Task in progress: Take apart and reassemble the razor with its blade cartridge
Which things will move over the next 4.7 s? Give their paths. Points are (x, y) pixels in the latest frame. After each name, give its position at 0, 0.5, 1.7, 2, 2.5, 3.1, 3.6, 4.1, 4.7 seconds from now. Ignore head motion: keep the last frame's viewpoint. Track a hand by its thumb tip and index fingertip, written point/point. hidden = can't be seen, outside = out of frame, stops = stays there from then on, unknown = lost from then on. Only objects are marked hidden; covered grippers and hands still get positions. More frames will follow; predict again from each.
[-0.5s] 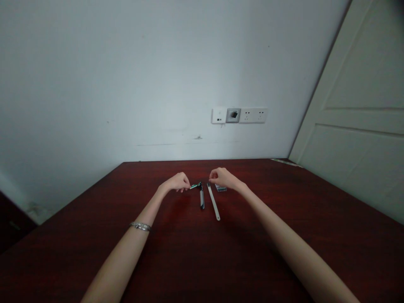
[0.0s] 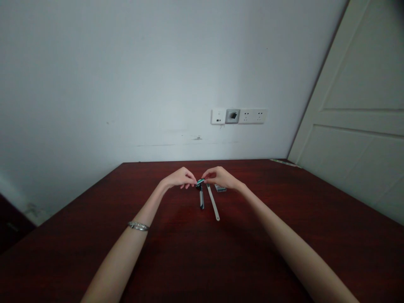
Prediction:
green-striped blade cartridge: (200, 182) (203, 179) (209, 175) (220, 181) (221, 186) (221, 186) (220, 188) hidden hidden
left hand: (196, 183)/(196, 186) (200, 181)/(199, 184) (199, 176)/(199, 179) (198, 176)/(197, 180) (198, 177)/(196, 181) (198, 178)/(197, 181) (198, 178)/(197, 182) (196, 179)/(194, 183) (185, 183)/(180, 174)
right hand: (205, 182)/(202, 180) (207, 178)/(205, 178) (213, 175)/(212, 175) (224, 180)/(223, 181) (224, 184)/(223, 185) (223, 186)/(221, 186) (222, 194)/(217, 179) (223, 193)/(217, 180) (233, 180)/(229, 176)

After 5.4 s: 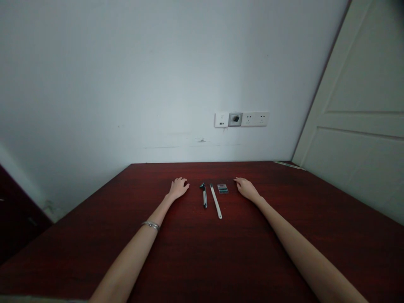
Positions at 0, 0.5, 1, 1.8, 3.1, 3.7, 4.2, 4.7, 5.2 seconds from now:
black and silver razor: (205, 195) (205, 195) (205, 196) (232, 168) hidden (294, 187) stops
long white brush: (216, 201) (216, 201) (216, 201) (216, 201) (216, 201) (217, 204) (218, 206) (230, 194) (245, 181)
left hand: (189, 184)/(187, 181) (208, 190)/(202, 193) (206, 193)/(204, 195) (234, 167)/(231, 173) (217, 182)/(216, 182) (217, 192)/(213, 193) (219, 195)/(214, 194) unknown
right hand: (238, 183)/(233, 180) (238, 183)/(234, 180) (237, 183)/(234, 180) (230, 180)/(233, 174) unknown

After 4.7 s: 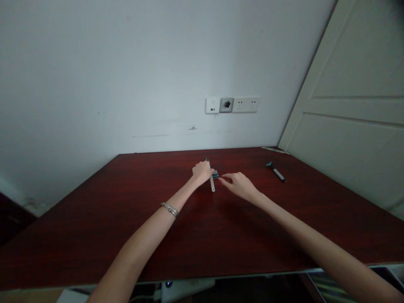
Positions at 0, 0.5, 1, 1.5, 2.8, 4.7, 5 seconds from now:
long white brush: (220, 179) (233, 166) (281, 161) (291, 171) (295, 170) stops
clear cartridge case: (215, 175) (215, 175) (215, 175) (214, 173) (248, 182) (296, 170) (296, 170)
right hand: (221, 179)/(221, 180) (236, 174)/(238, 180) (282, 168)/(285, 173) (294, 175)/(297, 180) (258, 190)/(251, 174) unknown

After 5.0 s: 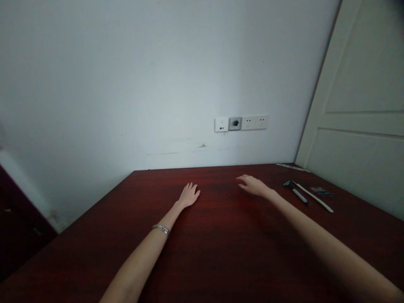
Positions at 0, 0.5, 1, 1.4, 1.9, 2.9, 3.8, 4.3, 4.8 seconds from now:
black and silver razor: (296, 192) (296, 192) (296, 192) (296, 190) (296, 187) (264, 181) (216, 181) (201, 192) (202, 194)
left hand: (199, 191)/(196, 185) (199, 191)/(196, 186) (199, 191)/(197, 186) (199, 190)/(196, 184) (217, 179)/(220, 177) (260, 183)/(259, 187) (217, 179)/(215, 184) (202, 190)/(199, 194) (203, 192)/(200, 196)
right hand: (241, 185)/(237, 179) (225, 192)/(223, 189) (231, 190)/(228, 186) (278, 184)/(274, 180) (299, 194)/(303, 197) (270, 189)/(265, 187) (305, 187)/(307, 190) (307, 191)/(312, 195) (306, 193)/(307, 196)

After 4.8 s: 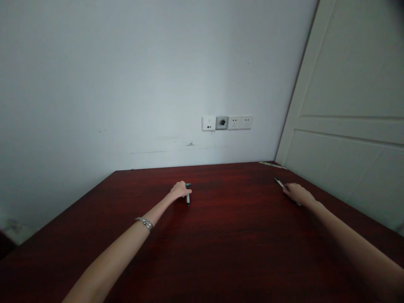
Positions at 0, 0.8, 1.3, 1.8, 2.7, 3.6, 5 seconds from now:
long white brush: (285, 189) (210, 200) (200, 199) stops
clear cartridge case: (296, 187) (296, 187) (296, 187) (296, 187) (297, 185) (243, 180) (206, 191)
left hand: (189, 192)/(186, 197) (191, 193)/(187, 195) (192, 193)/(187, 195) (192, 189)/(186, 194) (227, 192)/(226, 197) (198, 176)/(199, 180) (179, 183)/(179, 186)
right hand: (284, 190)/(284, 192) (211, 198)/(210, 198) (198, 197)/(199, 197) (198, 193)/(200, 192) (296, 188)/(302, 182) (241, 183)/(243, 178) (207, 187)/(210, 184)

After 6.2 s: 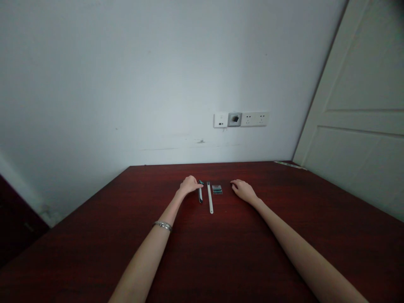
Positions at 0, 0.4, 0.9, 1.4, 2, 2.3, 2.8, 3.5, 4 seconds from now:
black and silver razor: (200, 192) (201, 192) (198, 188) (205, 181) (206, 179) (206, 180) (206, 190) (205, 194) (205, 196)
left hand: (202, 186)/(197, 189) (204, 190)/(197, 191) (202, 186)/(197, 190) (208, 177)/(201, 183) (209, 176)/(204, 182) (200, 177)/(195, 182) (190, 174)/(190, 179) (187, 173)/(188, 180) (190, 173)/(195, 180)
right hand: (233, 185)/(231, 183) (233, 185)/(231, 184) (234, 185)/(230, 183) (212, 181)/(210, 177) (205, 185)/(203, 182) (204, 185)/(204, 180) (203, 192)/(202, 188) (204, 180)/(199, 187) (203, 183)/(200, 189)

